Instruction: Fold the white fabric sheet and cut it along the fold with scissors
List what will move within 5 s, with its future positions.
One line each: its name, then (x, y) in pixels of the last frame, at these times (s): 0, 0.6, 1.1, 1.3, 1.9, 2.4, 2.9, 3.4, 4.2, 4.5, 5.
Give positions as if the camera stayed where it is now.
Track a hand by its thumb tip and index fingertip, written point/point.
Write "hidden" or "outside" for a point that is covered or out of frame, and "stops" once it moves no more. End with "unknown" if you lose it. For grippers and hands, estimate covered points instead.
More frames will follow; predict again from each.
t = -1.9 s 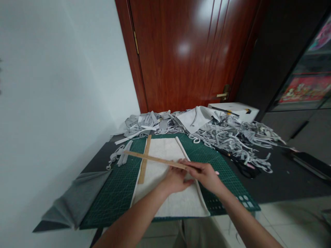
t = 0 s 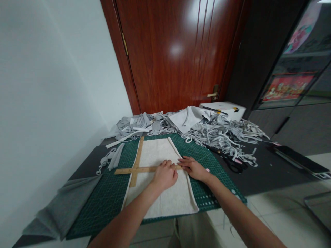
long wooden ruler: (149, 169) (151, 171) (151, 176) (150, 178) (150, 182) (149, 184) (150, 186) (150, 187) (150, 195) (150, 202) (149, 209)
left hand: (175, 172)/(175, 167) (174, 182)/(172, 170) (172, 183)/(173, 175) (173, 183)/(174, 176) (175, 185)/(174, 179) (177, 186)/(176, 182) (174, 187)/(175, 185) (176, 190)/(175, 185) (168, 204)/(169, 191) (169, 213)/(170, 197) (168, 219)/(170, 202)
right hand: (183, 168)/(176, 164) (187, 168)/(179, 163) (188, 169)/(179, 167) (188, 176)/(182, 172) (200, 195)/(187, 185) (193, 191)/(179, 178) (195, 189)/(180, 183) (194, 190)/(184, 184) (195, 190)/(185, 179) (195, 190)/(185, 179) (195, 190)/(186, 182)

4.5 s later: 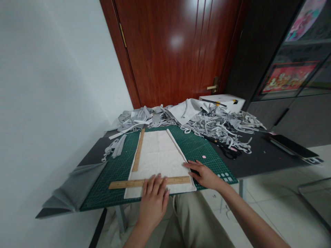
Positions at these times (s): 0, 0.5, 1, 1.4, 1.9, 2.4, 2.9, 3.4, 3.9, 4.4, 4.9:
long wooden ruler: (151, 183) (150, 188) (150, 189) (150, 190) (151, 192) (151, 192) (150, 191) stops
left hand: (167, 191)/(168, 179) (166, 196)/(168, 183) (167, 198)/(168, 183) (167, 200)/(168, 184) (169, 202)/(168, 186) (168, 206)/(168, 186) (167, 204)/(168, 186) (165, 203)/(168, 185) (164, 202)/(168, 184) stops
right hand: (191, 173)/(183, 165) (191, 174)/(183, 167) (187, 178)/(182, 170) stops

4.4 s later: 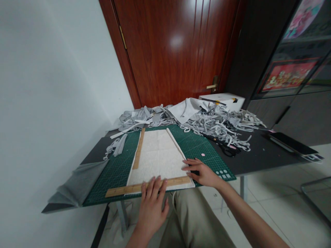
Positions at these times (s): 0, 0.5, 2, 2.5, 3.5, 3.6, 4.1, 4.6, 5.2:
small pink tailor's chalk: (203, 154) (203, 154) (203, 155) (202, 156) (143, 190) hidden hidden hidden hidden
left hand: (163, 198)/(167, 181) (162, 199)/(167, 182) (137, 202)/(138, 190) (128, 206)/(130, 189) (136, 202)/(137, 192) (137, 202)/(138, 191) (137, 202)/(140, 190) (139, 200)/(140, 189) (139, 200)/(140, 189)
right hand: (189, 175)/(182, 170) (188, 187)/(178, 180) (205, 161)/(202, 157) (203, 155)/(203, 156) (146, 191)/(142, 196) (146, 192)/(142, 197) (147, 194)/(144, 194) (161, 192)/(158, 194) (178, 188)/(176, 192)

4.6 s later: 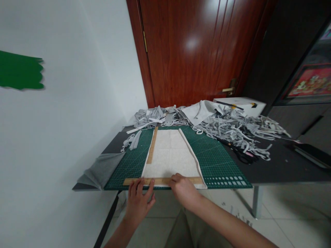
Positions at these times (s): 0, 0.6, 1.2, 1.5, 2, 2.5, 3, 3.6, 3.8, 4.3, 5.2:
left hand: (152, 192)/(154, 182) (152, 191)/(153, 182) (151, 190)/(153, 181) (151, 190)/(153, 182) (151, 191)/(153, 181) (143, 199)/(148, 180) (142, 199)/(148, 181) (138, 200)/(144, 179) (137, 199)/(142, 178) (136, 198)/(143, 180) (137, 196)/(146, 181)
right hand: (173, 187)/(170, 188) (190, 186)/(187, 189) (202, 184)/(199, 189) (208, 184)/(205, 190) (212, 178)/(205, 181) (170, 182)/(166, 185) (167, 183)/(162, 187) (163, 184)/(160, 189) (160, 185)/(157, 190) (151, 185)/(149, 190) (162, 186)/(158, 190)

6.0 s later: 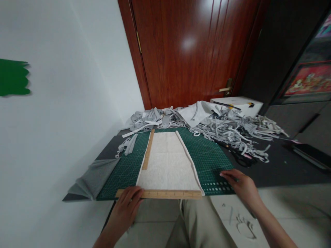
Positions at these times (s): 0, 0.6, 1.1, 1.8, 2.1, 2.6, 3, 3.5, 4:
long wooden ruler: (159, 194) (148, 160) (135, 151) (180, 164) (167, 182) (166, 180) stops
wooden ruler: (149, 148) (149, 148) (149, 148) (149, 148) (149, 148) (149, 146) (148, 146) (146, 144) (143, 146)
small pink tailor's chalk: hidden (215, 168) (215, 169) (199, 158) (175, 165) hidden hidden hidden hidden
left hand: (139, 201)/(144, 193) (123, 181)/(126, 175) (128, 170)/(128, 161) (157, 154)/(160, 156) (158, 160)/(165, 163) (148, 163)/(151, 154) (145, 166)/(149, 156) (141, 163)/(142, 154) (144, 179)/(149, 164)
right hand: (223, 174)/(222, 175) (216, 167)/(215, 168) (215, 168)/(215, 170) (198, 159)/(198, 159) (175, 164)/(173, 165) (164, 176)/(156, 174) (166, 175)/(158, 173) (167, 176)/(159, 175) (166, 173)/(159, 172)

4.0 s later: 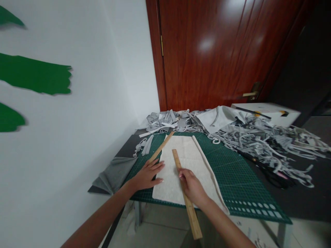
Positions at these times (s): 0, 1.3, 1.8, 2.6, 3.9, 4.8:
long wooden ruler: (184, 186) (163, 177) (163, 176) (160, 174) stops
wooden ruler: (161, 147) (159, 149) (159, 149) (159, 149) (159, 146) (167, 137)
left hand: (161, 181)/(166, 166) (154, 181)/(161, 169) (153, 183)/(163, 172) (158, 215)/(164, 187) (159, 150)/(157, 147) unknown
right hand: (184, 179)/(178, 177) (168, 170)/(164, 170) (164, 172)/(160, 171) (165, 169)/(161, 164) (163, 173)/(157, 171) (164, 174)/(158, 172)

